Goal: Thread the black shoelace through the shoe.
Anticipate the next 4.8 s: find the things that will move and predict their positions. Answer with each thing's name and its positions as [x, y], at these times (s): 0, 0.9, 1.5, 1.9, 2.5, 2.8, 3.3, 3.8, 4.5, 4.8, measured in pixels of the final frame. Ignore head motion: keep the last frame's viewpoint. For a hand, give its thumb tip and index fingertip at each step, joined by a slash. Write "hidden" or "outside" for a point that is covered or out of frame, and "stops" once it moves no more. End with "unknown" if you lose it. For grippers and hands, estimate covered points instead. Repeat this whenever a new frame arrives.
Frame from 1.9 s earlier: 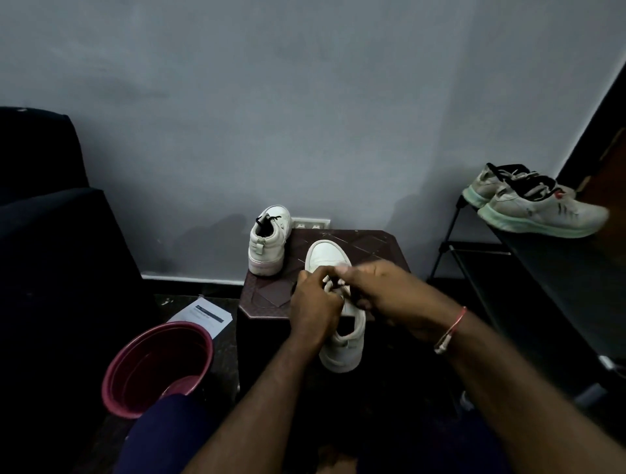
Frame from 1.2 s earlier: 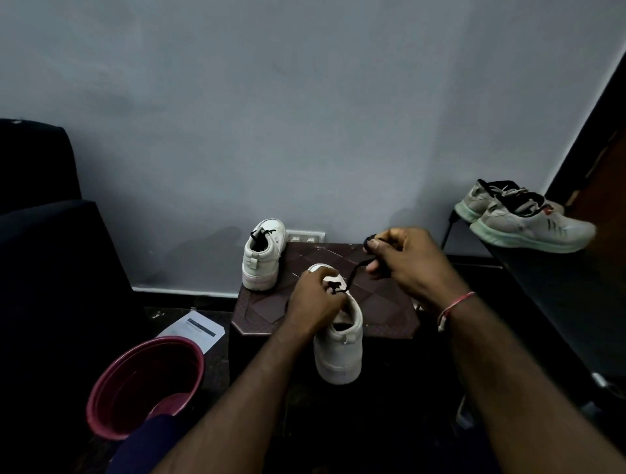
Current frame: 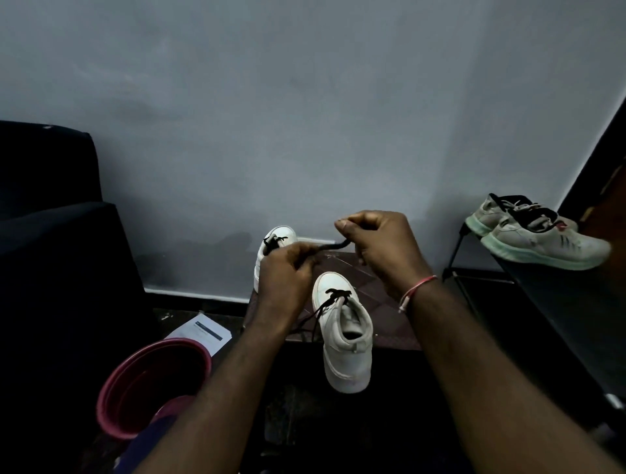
black shoelace: [328, 283] [345, 296] [355, 302] [356, 299] [354, 301] [355, 294] [361, 301] [362, 299] [380, 271] [361, 310]
left hand: [314, 257]/[323, 244] [351, 294]/[350, 298] [363, 298]/[356, 302] [358, 299]/[352, 302] [356, 300]/[353, 303] [358, 305]/[351, 291] [357, 301]/[359, 293] [353, 304]/[356, 296] [350, 307]/[356, 297] [349, 309]/[357, 298]
right hand: [338, 221]/[337, 225] [350, 308]/[352, 299] [369, 303]/[362, 295] [363, 302]/[359, 296] [361, 297]/[354, 298] [367, 285]/[362, 290] [375, 305]/[374, 304] [369, 275]/[366, 279] [435, 202]/[423, 212] [378, 318]/[386, 334]

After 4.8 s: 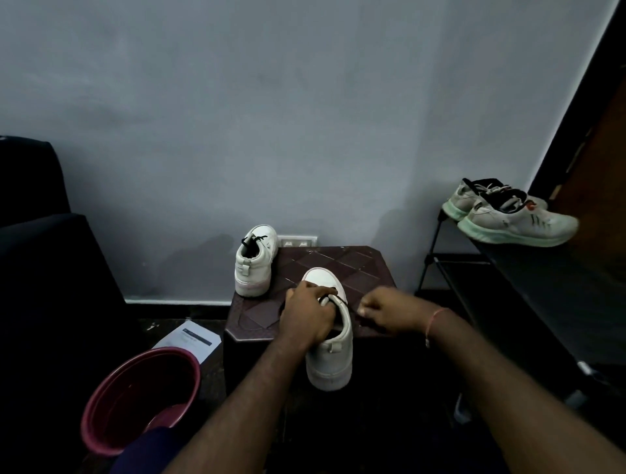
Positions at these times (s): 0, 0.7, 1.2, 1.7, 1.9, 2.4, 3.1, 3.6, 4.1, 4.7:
white sneaker: [328, 327] [328, 317] [325, 315] [325, 315] [325, 315] [325, 315] [324, 314] [324, 315] [326, 319] [327, 325]
black shoelace: [342, 303] [344, 275] [322, 285] [318, 284] [318, 278] [322, 253] [325, 288] [326, 297] [327, 292] [332, 290]
left hand: [330, 302]/[338, 291] [330, 289]/[337, 282] [294, 327]/[279, 317] [288, 287]/[286, 288] [308, 262]/[308, 257] [316, 203]/[306, 186] [322, 323]/[315, 295] [324, 341]/[313, 313] [324, 314]/[314, 306] [321, 301]/[313, 292]
right hand: [359, 309]/[368, 324] [366, 254]/[366, 272] [359, 296]/[368, 301] [349, 279]/[350, 249] [325, 267]/[319, 266] [372, 217]/[365, 234] [334, 291]/[336, 286] [333, 301]/[345, 282] [329, 300]/[338, 297] [330, 296]/[338, 310]

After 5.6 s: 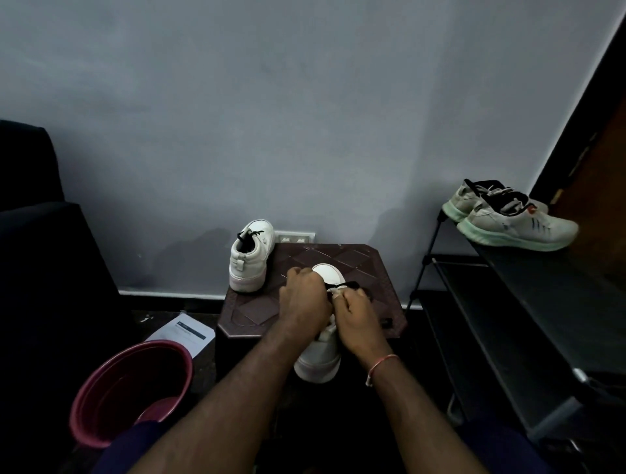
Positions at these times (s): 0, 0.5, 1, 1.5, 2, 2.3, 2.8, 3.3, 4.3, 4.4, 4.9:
black shoelace: [336, 286] [324, 289] [325, 289] [327, 288] [331, 290] [330, 291] [323, 270] [319, 290] [323, 273] [320, 270] [321, 268]
left hand: [321, 291]/[317, 287] [315, 294]/[315, 301] [314, 249]/[317, 260] [320, 307]/[320, 299] [323, 296]/[324, 290] [319, 306]/[325, 301] [309, 217]/[302, 219] [304, 297]/[296, 302] [312, 245]/[317, 261] [302, 227]/[308, 245] [304, 229]/[315, 242]
right hand: [336, 294]/[331, 308] [332, 299]/[334, 295] [329, 298]/[329, 298] [328, 301]/[328, 303] [329, 298]/[327, 303] [329, 299]/[327, 299] [330, 302]/[329, 300] [326, 302]/[325, 292] stops

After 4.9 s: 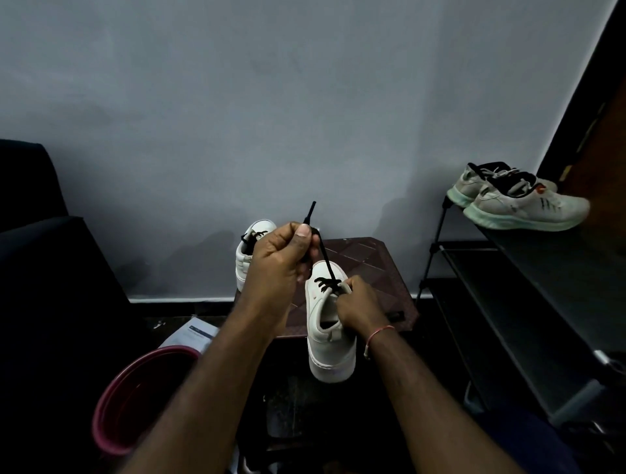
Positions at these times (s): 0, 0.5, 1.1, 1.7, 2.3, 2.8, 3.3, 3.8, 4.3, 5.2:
black shoelace: [328, 268] [323, 264] [326, 260] [335, 275] [319, 277] [319, 280] [321, 277] [324, 276] [325, 278] [299, 271]
left hand: [308, 228]/[320, 241] [302, 224]/[314, 243] [322, 245]/[318, 265] [326, 293]/[319, 281] [310, 276]/[310, 285] [313, 282]/[317, 282] [310, 279]/[315, 284] [305, 276]/[304, 286] [314, 284]/[311, 299] [256, 223]/[264, 223]
right hand: [340, 298]/[337, 290] [333, 290]/[333, 285] [322, 228]/[317, 230] [368, 238]/[364, 244] [326, 276]/[316, 264] [320, 281]/[322, 275] [321, 288]/[318, 264] [334, 297]/[350, 265] [338, 299]/[340, 281] [331, 297]/[355, 265]

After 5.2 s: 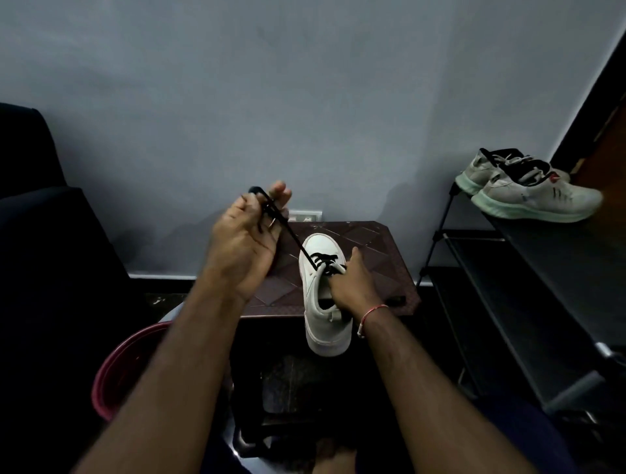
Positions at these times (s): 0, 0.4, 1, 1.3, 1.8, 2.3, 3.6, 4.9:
black shoelace: [302, 248] [320, 261] [319, 262] [319, 263] [320, 261] [326, 255] [322, 257] [321, 260]
left hand: [259, 196]/[268, 197] [317, 270]/[306, 285] [302, 266]/[301, 274] [286, 261]/[280, 249] [313, 269]/[316, 274] [309, 254]/[306, 264] [310, 256]/[306, 264] [328, 271]/[327, 271]
right hand: [333, 278]/[358, 247] [338, 278]/[346, 254] [336, 276]/[337, 260] [335, 277]/[334, 265] [334, 258]/[333, 267] [347, 250]/[347, 259] [332, 256]/[335, 263] [325, 264]/[321, 267]

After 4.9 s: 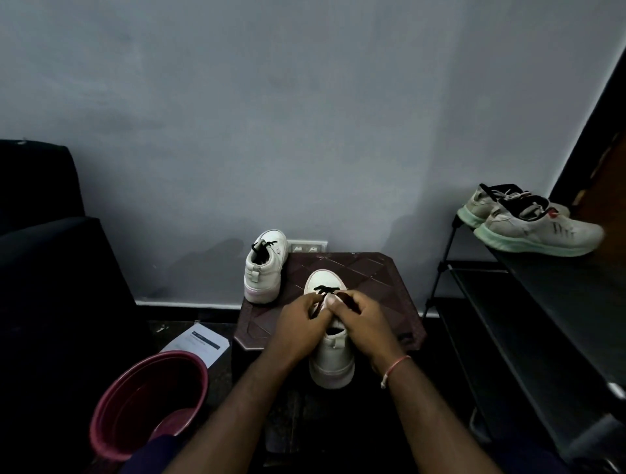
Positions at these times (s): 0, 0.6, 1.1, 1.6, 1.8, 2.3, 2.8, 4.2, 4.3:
white sneaker: [330, 328] [329, 328] [330, 328] [329, 334] [333, 335] [330, 314] stops
black shoelace: [327, 292] [327, 293] [329, 292] [336, 298] [339, 302] [356, 301] [351, 328] [341, 332] [341, 331]
left hand: [334, 304]/[332, 303] [325, 305]/[315, 313] [318, 292]/[311, 314] [365, 335]/[356, 351] [342, 320]/[338, 295] [341, 295]/[345, 293] [322, 288]/[335, 272] [338, 438]/[342, 441] [341, 436]/[343, 443]
right hand: [331, 297]/[327, 300] [339, 294]/[336, 301] [346, 293]/[346, 305] [342, 286]/[338, 298] [349, 296]/[346, 314] [375, 311]/[368, 333] [377, 375]/[373, 400] [344, 438]/[326, 448] [341, 445]/[325, 457]

